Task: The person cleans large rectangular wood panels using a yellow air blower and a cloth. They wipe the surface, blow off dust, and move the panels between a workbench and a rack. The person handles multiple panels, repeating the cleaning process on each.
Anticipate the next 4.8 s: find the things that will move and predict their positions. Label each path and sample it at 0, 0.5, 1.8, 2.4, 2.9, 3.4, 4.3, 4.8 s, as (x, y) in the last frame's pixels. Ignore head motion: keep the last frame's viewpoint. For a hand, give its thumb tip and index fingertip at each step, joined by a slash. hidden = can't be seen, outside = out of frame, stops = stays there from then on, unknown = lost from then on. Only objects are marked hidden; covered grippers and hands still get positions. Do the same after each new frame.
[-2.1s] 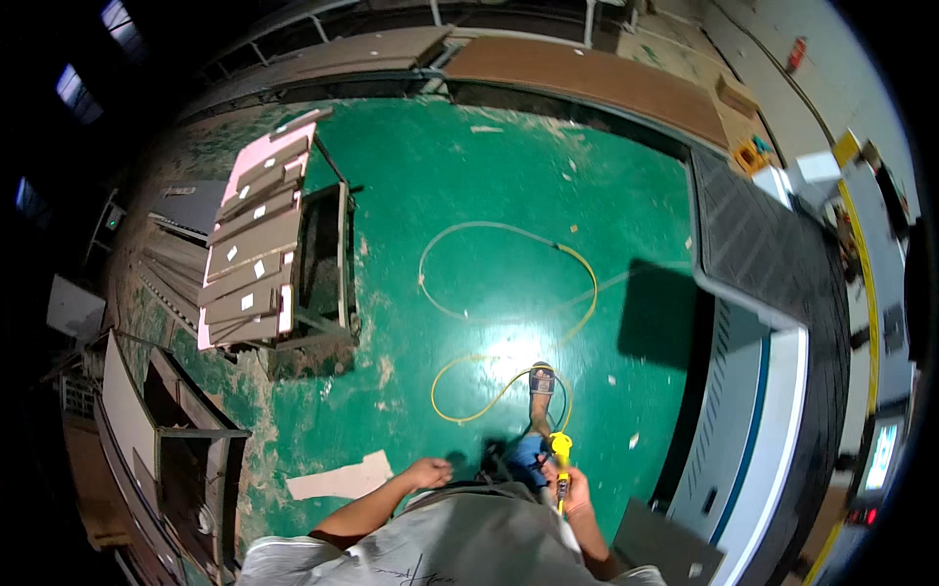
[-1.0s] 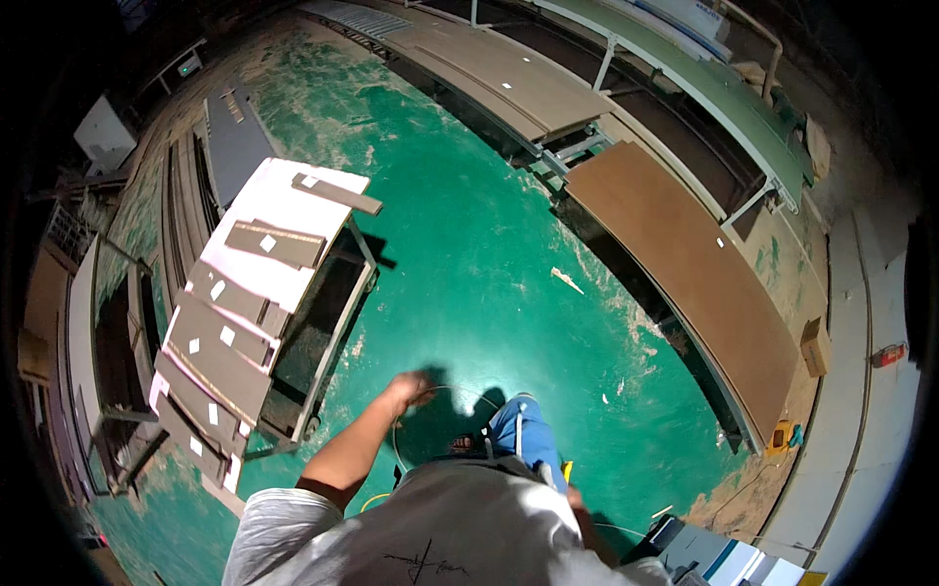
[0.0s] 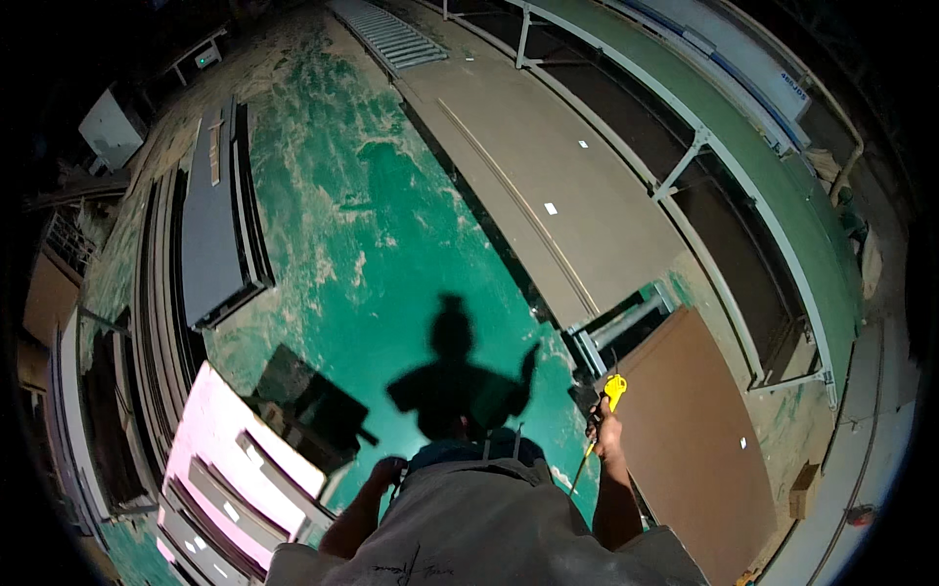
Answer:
yellow air blow gun with hose: (613, 391) (547, 197) (422, 125) (427, 122) (428, 97) (435, 81) (436, 98) (442, 263)
gray-brown wood panel with drilled holes: (448, 81) (448, 81) (448, 81) (457, 78) (438, 64) (424, 51) (490, 83) (561, 217)
left hand: (403, 464)/(403, 462) (364, 302)/(371, 306) (365, 82)/(364, 87) (410, 80)/(407, 84) (387, 62)/(382, 69) (389, 39)/(385, 47) (477, 40)/(482, 53) (579, 123)/(581, 142)
right hand: (607, 396)/(596, 408) (545, 198)/(543, 206) (418, 124)/(421, 129) (422, 120)/(430, 123) (425, 94)/(426, 99) (429, 80)/(425, 86) (422, 102)/(425, 114) (428, 251)/(425, 276)

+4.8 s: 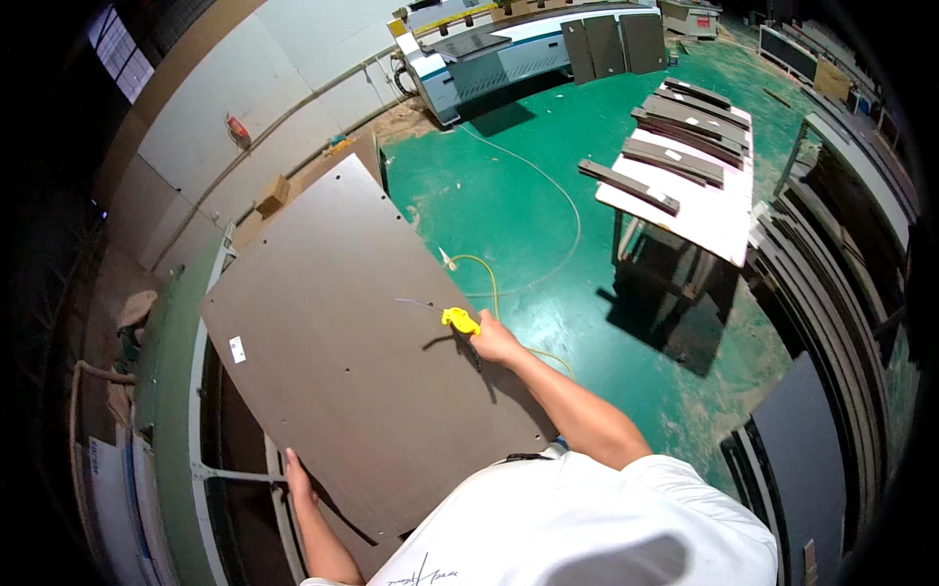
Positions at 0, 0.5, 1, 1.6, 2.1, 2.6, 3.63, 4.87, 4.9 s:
yellow air blow gun with hose: (461, 321) (462, 181) (496, 125) (541, 73) (555, 55) (550, 53) (517, 43) (468, 46) (466, 46)
gray-brown wood panel with drilled holes: (355, 363) (379, 221) (425, 142) (471, 79) (485, 63) (490, 54) (479, 58) stops
left hand: (287, 452)/(301, 451) (309, 274)/(314, 290) (365, 158)/(357, 177) (435, 97)/(428, 108) (464, 78)/(461, 86) (459, 77)/(450, 82) (454, 73)/(458, 77) (451, 74)/(451, 79) (450, 73)/(450, 78)
right hand: (471, 335)/(482, 321) (465, 187)/(475, 182) (490, 126)/(504, 129) (536, 77)/(540, 83) (549, 59)/(558, 66) (543, 55)/(548, 60) (519, 39)/(519, 46) (470, 42)/(477, 45) (468, 42)/(475, 45)

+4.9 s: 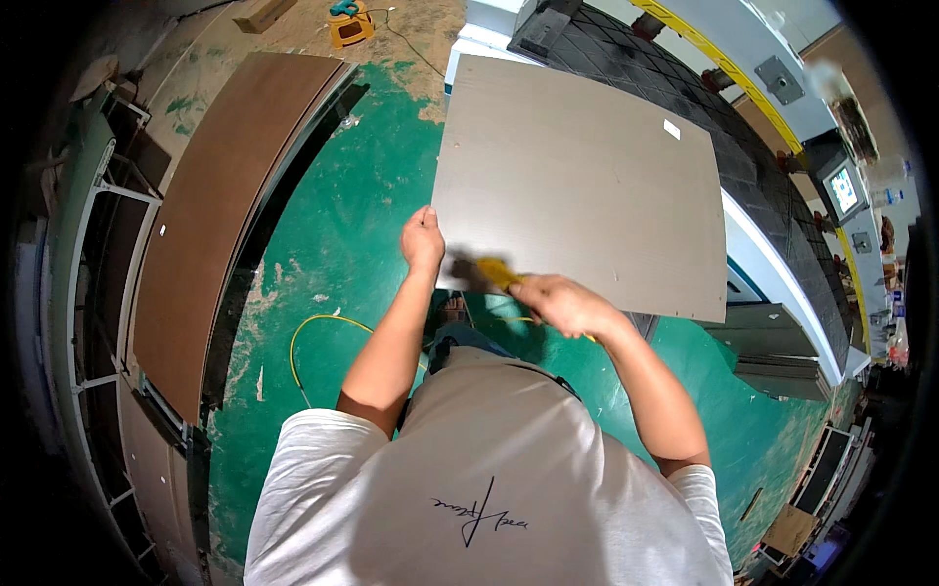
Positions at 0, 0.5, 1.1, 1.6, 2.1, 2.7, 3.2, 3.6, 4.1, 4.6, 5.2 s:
yellow air blow gun with hose: (499, 274) (497, 163) (496, 93) (554, 146) (634, 259) (645, 373) (684, 384) (729, 356) (744, 275) (733, 186) (667, 144)
gray-brown wood panel with drilled holes: (585, 186) (599, 185) (590, 199) (580, 188) (581, 191) (588, 192) (590, 191) (587, 200) (583, 202) (583, 201) (574, 205)
left hand: (431, 208)/(428, 207) (448, 141)/(449, 146) (460, 136)/(447, 133) (460, 133)/(440, 130) (475, 143)/(458, 120) (576, 263)/(577, 235) (597, 281)/(600, 250) (631, 308)/(646, 280) (630, 316)/(645, 291) (636, 260)/(640, 232) (607, 188)/(602, 160)
right hand: (518, 276)/(527, 300) (505, 170)/(508, 189) (490, 102)/(493, 99) (577, 154)/(569, 153) (629, 279)/(628, 268) (643, 396)/(641, 376) (694, 398)/(690, 384) (727, 365)/(722, 358) (744, 283)/(734, 285) (733, 192)/(724, 199) (678, 154)/(664, 158)

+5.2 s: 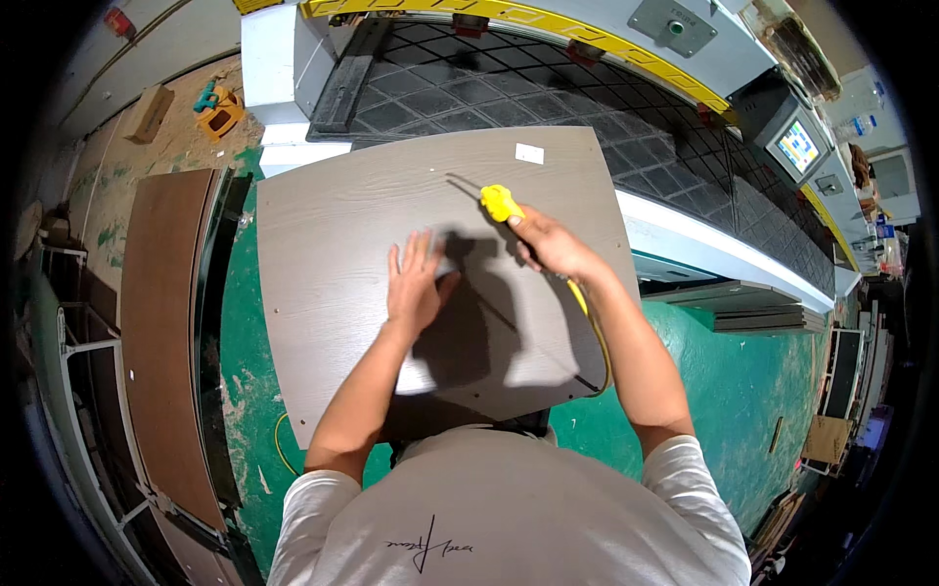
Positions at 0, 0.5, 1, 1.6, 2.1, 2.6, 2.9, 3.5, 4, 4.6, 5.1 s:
yellow air blow gun with hose: (500, 204) (512, 237) (606, 265) (658, 396) (642, 477) (550, 459) (456, 450) (404, 354) (485, 293) (529, 315) (427, 365)
left hand: (453, 274)/(438, 240) (333, 187)/(301, 178) (513, 154)/(479, 128) (617, 265)/(617, 225) (587, 431)/(614, 414) (448, 423)/(439, 382) (328, 398)/(299, 374) (312, 285)/(275, 279) (344, 156)/(308, 150) (379, 187)/(352, 167) (306, 330)/(277, 320)
right hand: (516, 215)/(505, 220) (525, 254)/(511, 250) (617, 283)/(600, 276) (669, 411)/(655, 402) (644, 495)/(636, 484) (561, 477)/(556, 459) (470, 468)/(464, 449) (419, 373)/(415, 350) (498, 310)/(490, 299) (540, 335)/(528, 319) (443, 392)/(436, 365)

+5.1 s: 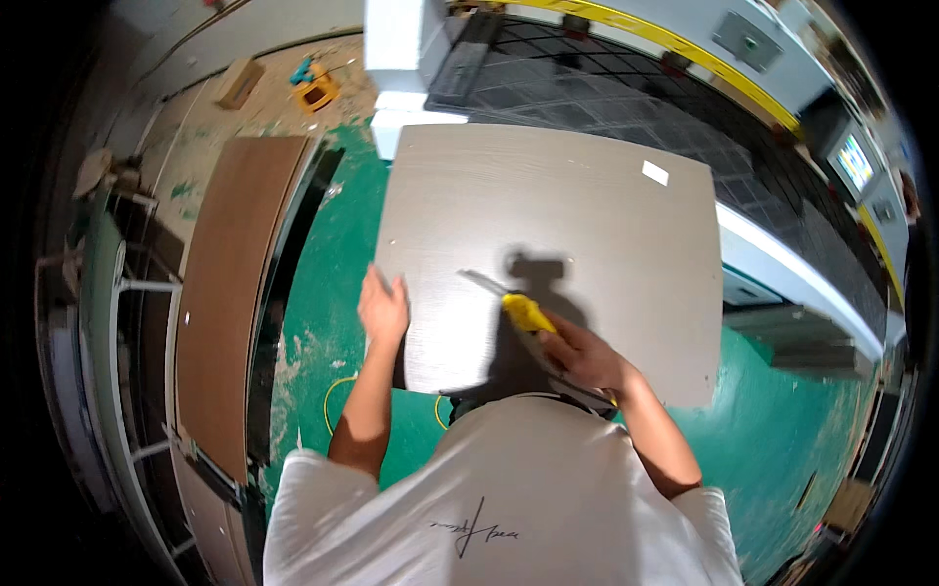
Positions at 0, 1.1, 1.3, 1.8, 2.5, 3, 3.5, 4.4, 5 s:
yellow air blow gun with hose: (527, 314) (682, 466) (594, 493) (582, 503) (597, 498) (577, 511) (690, 412) (696, 381) (611, 464)
gray-brown wood panel with drilled holes: (555, 252) (560, 268) (558, 264) (557, 285) (558, 318) (537, 359) (528, 397) (619, 238) (553, 190)
left hand: (398, 281)/(370, 268) (426, 371)/(452, 345) (451, 374)/(484, 348) (428, 393)/(462, 370) (475, 415)/(505, 395) (460, 469)/(485, 453) (439, 520)/(471, 501) (314, 22)/outside (500, 14)/(479, 21)
right hand: (540, 339)/(532, 319) (662, 481)/(673, 465) (608, 511)/(606, 490) (590, 522)/(585, 505) (600, 506)/(579, 515) (607, 511)/(585, 521) (678, 433)/(663, 423) (692, 398)/(675, 381) (608, 480)/(600, 475)

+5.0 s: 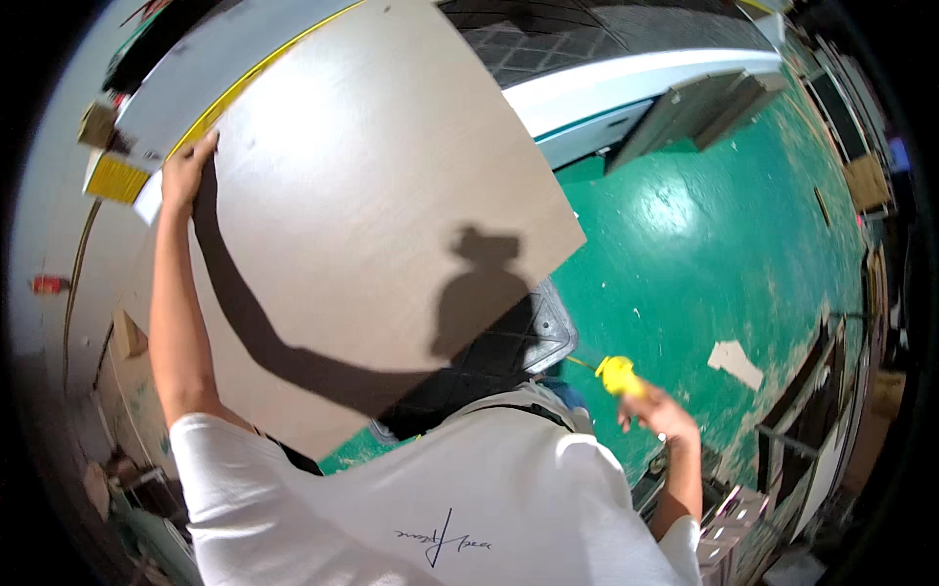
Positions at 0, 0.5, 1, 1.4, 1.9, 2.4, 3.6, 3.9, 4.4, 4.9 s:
yellow air blow gun with hose: (619, 377) (610, 349) (543, 211) (530, 178) (451, 174) (324, 271) (509, 336) (588, 334) (697, 291) (468, 436)
gray-brown wood panel with drilled holes: (374, 220) (424, 269) (416, 272) (416, 272) (416, 272) (416, 272) (416, 272) (416, 272) (416, 272) (398, 283)
left hand: (215, 137)/(211, 154) (299, 195)/(290, 203) (447, 194)/(433, 170) (455, 110)/(445, 89) (397, 158)/(371, 141) (244, 295)/(227, 299) (403, 365)/(365, 358) (497, 333)/(466, 317) (504, 353)/(471, 334) (340, 470)/(343, 457)
right hand: (627, 393)/(619, 391) (615, 370)/(609, 366) (540, 231)/(537, 236) (525, 193)/(521, 197) (455, 186)/(455, 194) (336, 278)/(350, 285) (530, 350)/(521, 348) (605, 342)/(600, 346) (692, 311)/(687, 310) (493, 454)/(493, 439)

